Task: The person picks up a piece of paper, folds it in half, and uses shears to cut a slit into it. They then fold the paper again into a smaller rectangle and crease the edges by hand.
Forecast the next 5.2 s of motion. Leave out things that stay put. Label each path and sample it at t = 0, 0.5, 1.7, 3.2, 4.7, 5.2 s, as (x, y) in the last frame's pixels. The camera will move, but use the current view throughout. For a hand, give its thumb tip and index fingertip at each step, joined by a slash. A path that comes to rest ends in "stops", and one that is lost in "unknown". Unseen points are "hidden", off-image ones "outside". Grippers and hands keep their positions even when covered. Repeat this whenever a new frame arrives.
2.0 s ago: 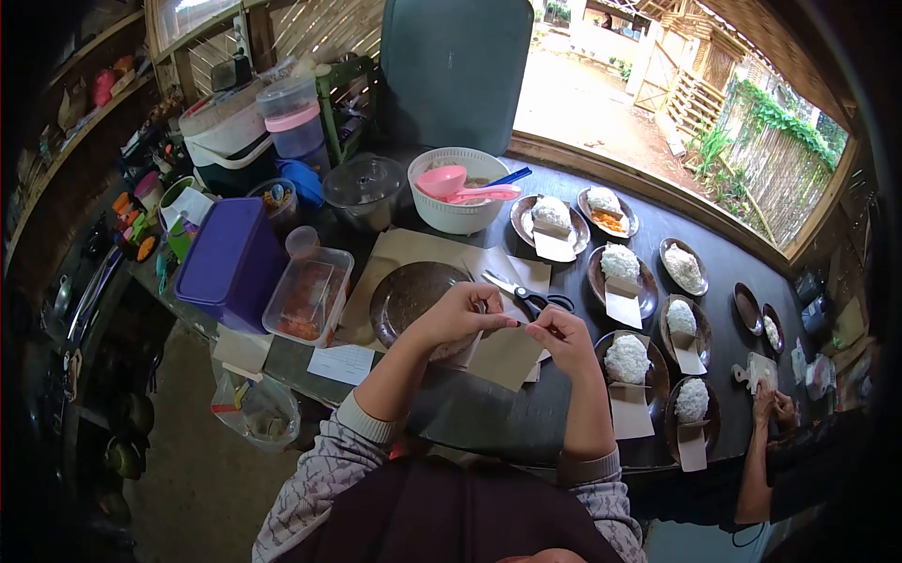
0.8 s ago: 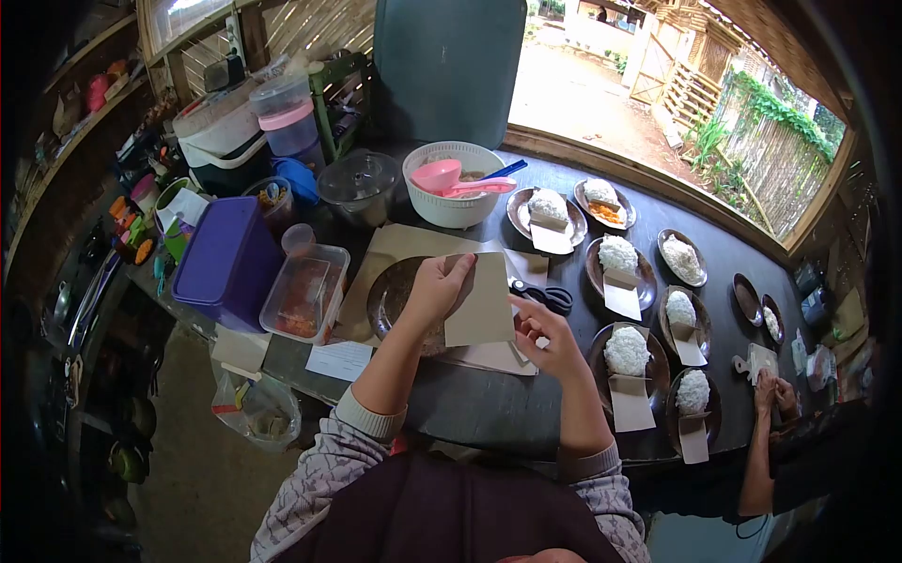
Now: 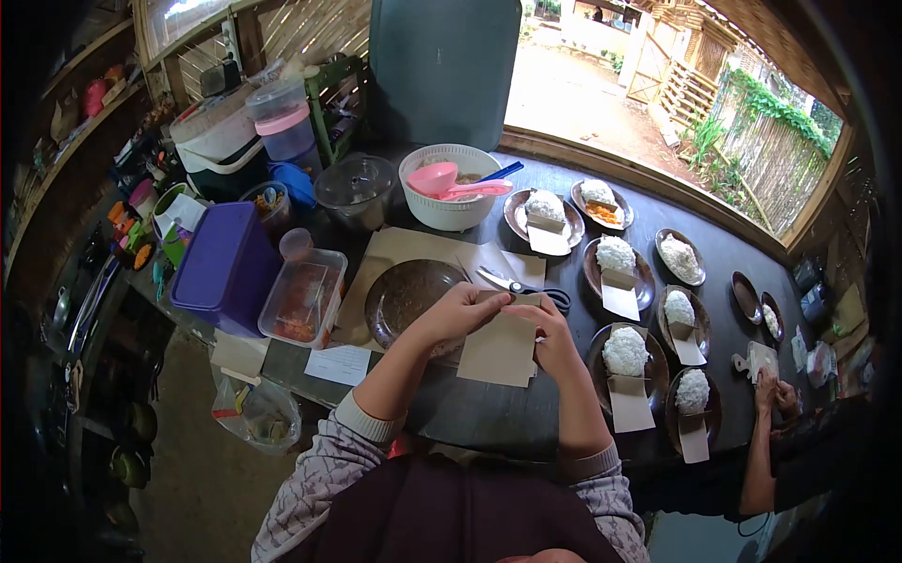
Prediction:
brown paper piece: (500, 345) (513, 340) (527, 307) (528, 321) (549, 302) (543, 324)
left hand: (509, 294)/(507, 315) (503, 302)/(505, 317) (521, 304)/(517, 319) (521, 316)/(518, 326) (545, 310)/(547, 305) (523, 320)/(528, 326)
right hand: (518, 337)/(507, 307) (525, 326)/(516, 312) (531, 302)/(533, 292) (522, 323)/(522, 309) (552, 312)/(548, 298) (558, 318)/(557, 309)

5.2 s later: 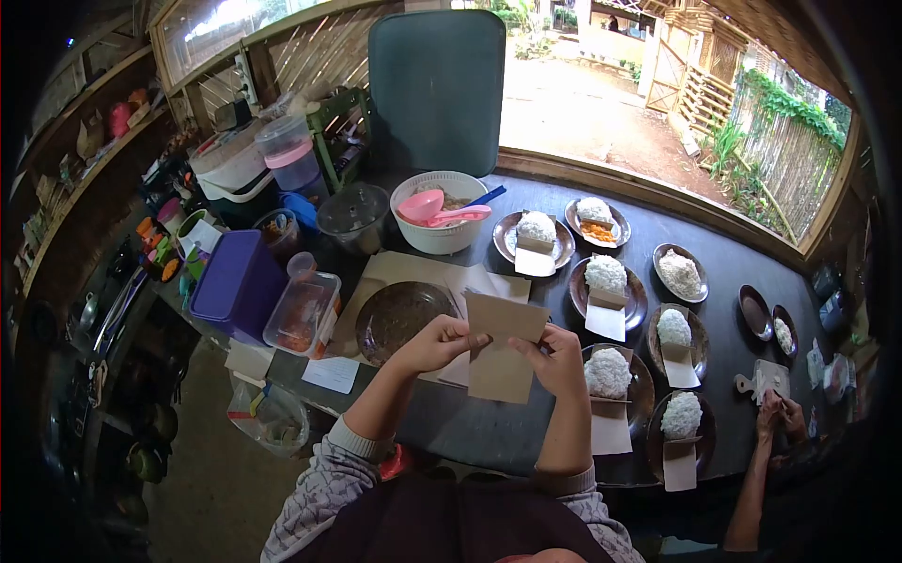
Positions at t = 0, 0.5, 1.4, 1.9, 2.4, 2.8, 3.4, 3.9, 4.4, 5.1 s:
brown paper piece: (502, 345) (512, 323) (475, 327) (478, 328) (482, 312) (499, 302) stops
left hand: (482, 340)/(488, 346) (470, 309)/(469, 309) (468, 314)/(479, 309) (472, 323)/(481, 321) (469, 333)/(479, 332) (469, 306)/(488, 319) (482, 323)/(492, 319) (481, 323)/(491, 319) stops
right hand: (515, 339)/(516, 331) (515, 328)/(529, 333) (527, 332)/(508, 308) (498, 355)/(490, 334) (495, 345)/(505, 343) (511, 330)/(510, 329) (510, 329)/(511, 330) (508, 329)/(515, 334) (509, 330)/(516, 335) (509, 327)/(521, 323)

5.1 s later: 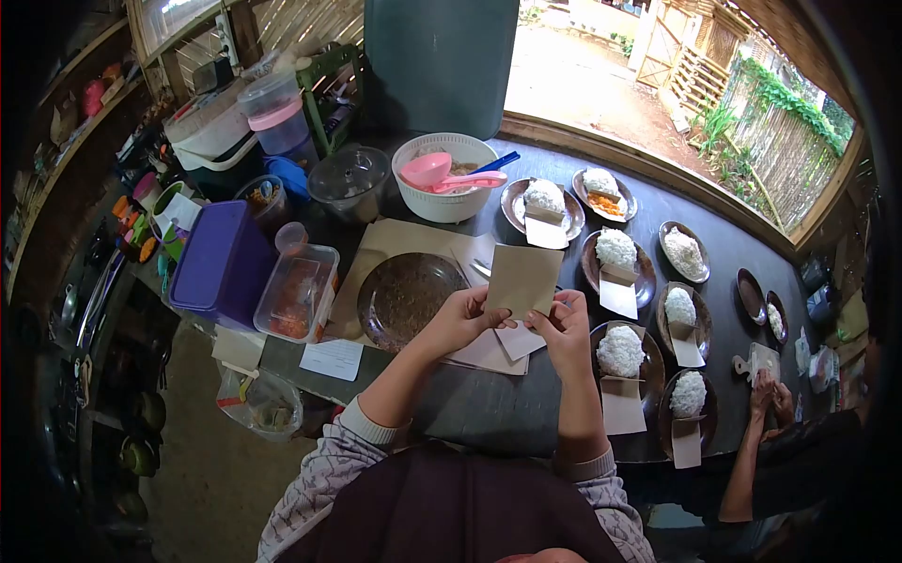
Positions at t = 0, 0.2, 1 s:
right hand: (535, 306)/(547, 302) (525, 316)/(525, 308) (523, 319)/(519, 316)

